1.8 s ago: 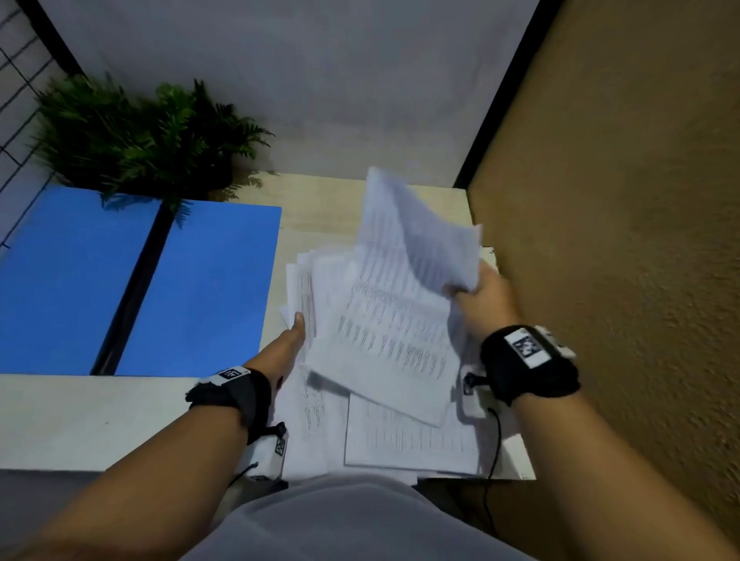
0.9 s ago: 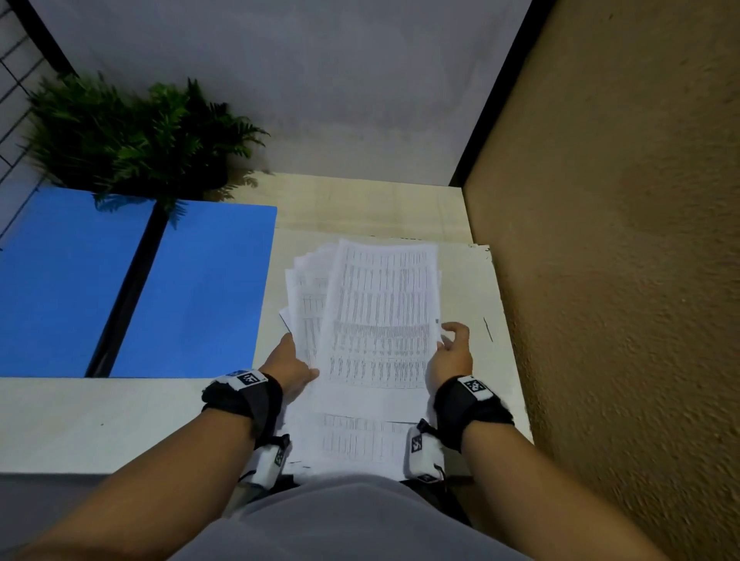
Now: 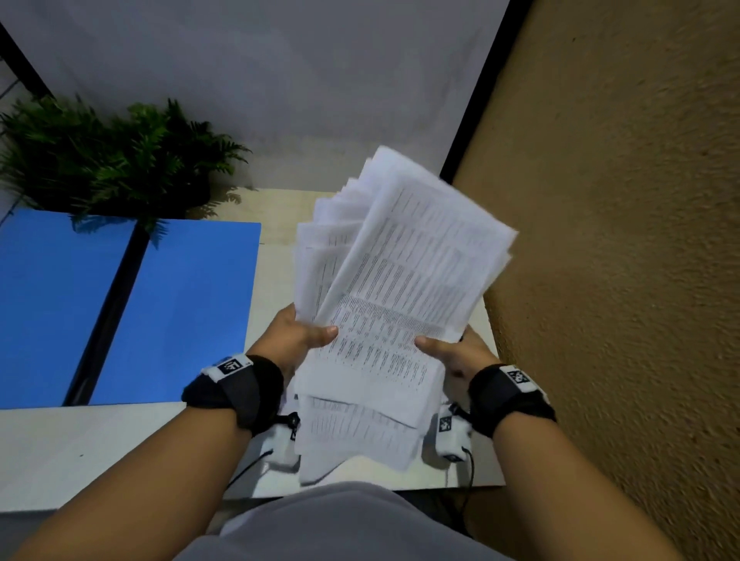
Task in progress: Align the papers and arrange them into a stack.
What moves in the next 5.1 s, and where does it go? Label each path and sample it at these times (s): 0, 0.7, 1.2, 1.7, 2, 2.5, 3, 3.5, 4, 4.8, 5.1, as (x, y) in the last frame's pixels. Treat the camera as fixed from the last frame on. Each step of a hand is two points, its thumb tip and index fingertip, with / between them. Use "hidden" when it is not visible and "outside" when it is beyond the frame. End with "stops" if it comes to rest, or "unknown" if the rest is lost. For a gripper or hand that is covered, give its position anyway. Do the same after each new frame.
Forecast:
stack of printed white papers: (387, 307) (405, 259) (402, 278) (397, 277) (404, 273) (404, 268) (390, 269) (392, 272) (396, 272) (388, 261) (393, 274)
left hand: (338, 331)/(330, 311) (359, 284)/(341, 232) (342, 232)/(329, 209) (303, 240)/(302, 241) (300, 188)/(314, 196) (358, 201)/(317, 164) (321, 190)/(323, 184) (294, 190)/(301, 198) (364, 258)/(303, 194) (352, 244)/(332, 219) (365, 250)/(325, 212)
right hand: (413, 344)/(420, 316) (437, 304)/(443, 275) (450, 278)/(460, 241) (446, 281)/(455, 253) (446, 258)/(489, 217) (451, 228)/(501, 164) (457, 226)/(468, 188) (443, 235)/(467, 197) (431, 255)/(485, 203) (435, 235)/(458, 205) (471, 218)/(472, 210)

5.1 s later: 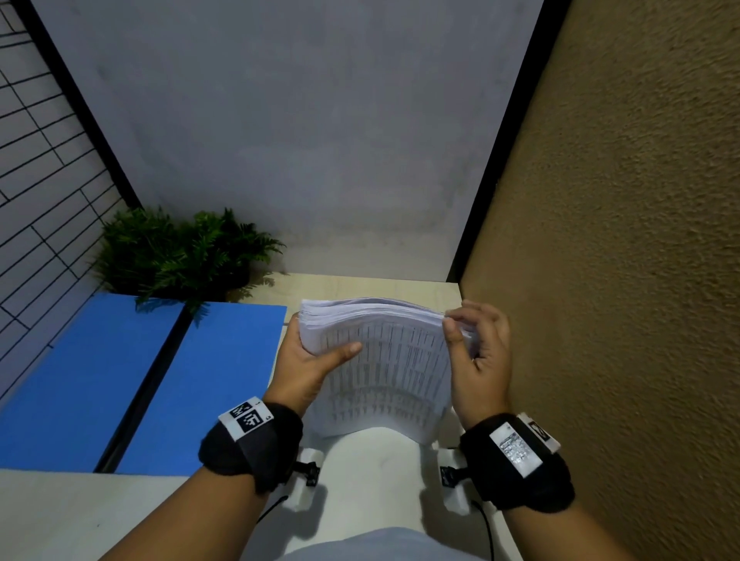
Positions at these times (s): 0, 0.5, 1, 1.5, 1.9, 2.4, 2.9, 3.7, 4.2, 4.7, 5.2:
stack of printed white papers: (382, 368) (384, 366) (382, 366) (380, 362) (384, 359) (391, 351) (390, 350) (393, 353) (382, 355) (381, 348) (384, 377)
left hand: (359, 345)/(330, 310) (360, 337)/(333, 307) (324, 304)/(318, 281) (365, 345)/(323, 294) (369, 351)/(325, 294) (369, 348)/(337, 308) (364, 341)/(350, 319) (376, 354)/(333, 297) (330, 287)/(331, 291) (372, 324)/(335, 293) (356, 337)/(341, 327)
right hand: (447, 323)/(447, 316) (471, 319)/(463, 315) (434, 329)/(447, 306) (424, 329)/(440, 304) (434, 325)/(444, 305) (420, 330)/(468, 298) (417, 349)/(429, 328) (409, 355)/(459, 306) (420, 320)/(440, 297) (412, 328)/(430, 305) (408, 381)/(423, 360)

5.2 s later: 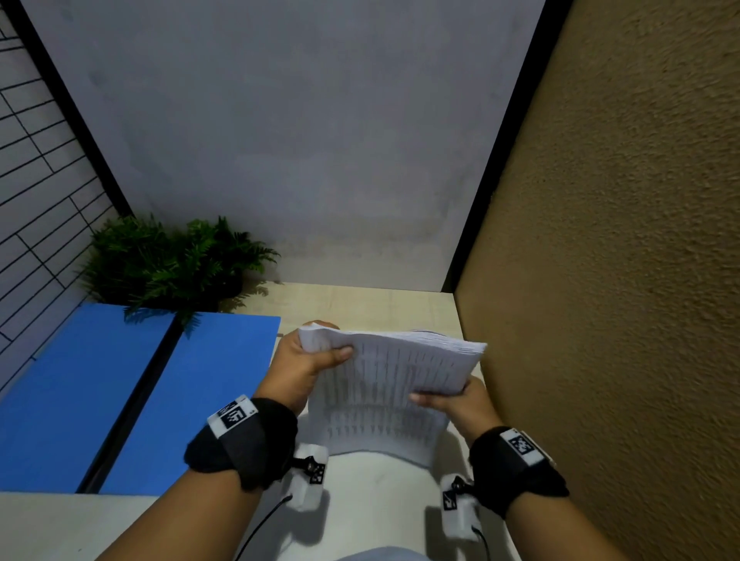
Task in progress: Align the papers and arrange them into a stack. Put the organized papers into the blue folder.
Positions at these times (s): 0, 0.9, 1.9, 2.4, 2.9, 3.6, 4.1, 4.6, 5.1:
stack of printed white papers: (382, 393) (359, 388) (366, 413) (368, 415) (365, 413) (383, 401) (380, 384) (296, 392) (262, 379)
left hand: (354, 353)/(338, 342) (286, 379)/(283, 361) (308, 413)/(294, 377) (305, 407)/(298, 383) (311, 405)/(305, 395) (350, 376)/(337, 350) (343, 410)/(340, 400) (164, 432)/(164, 430) (136, 462)/(124, 461)
right hand: (406, 398)/(420, 375) (456, 386)/(471, 368) (450, 428)/(444, 387) (442, 430)/(451, 408) (394, 416)/(390, 400) (414, 406)/(428, 385) (408, 417)/(414, 396) (332, 444)/(333, 427) (284, 430)/(292, 416)

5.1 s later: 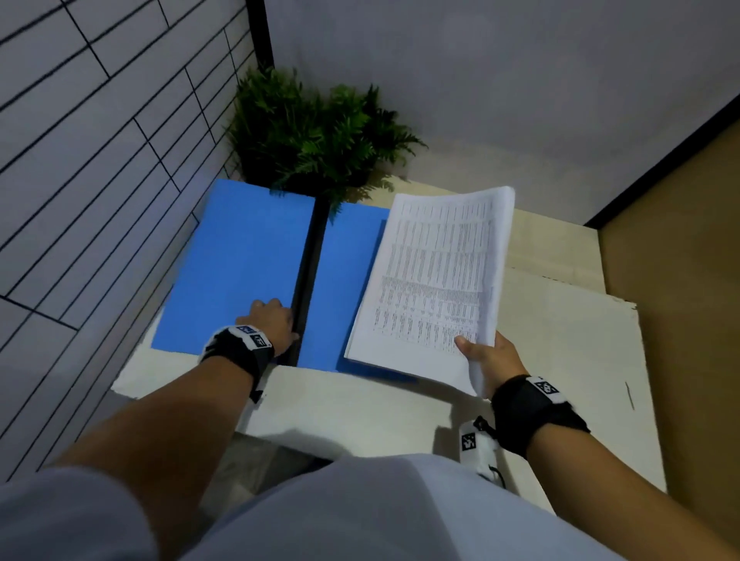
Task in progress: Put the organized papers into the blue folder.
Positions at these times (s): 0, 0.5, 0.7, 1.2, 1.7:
stack of printed white papers: (432, 286) (391, 320) (391, 322) (390, 320) hidden
blue folder with black spine: (305, 278) (328, 318) (329, 319) (333, 319) (393, 324)
left hand: (297, 334)/(285, 330) (311, 359)/(302, 357) (239, 330)/(212, 312) (284, 298)/(288, 273) (355, 341)/(351, 328)
right hand: (456, 341)/(460, 329) (422, 359)/(430, 352) (417, 357)/(429, 350) (418, 348)/(445, 344) (463, 315)/(445, 333)

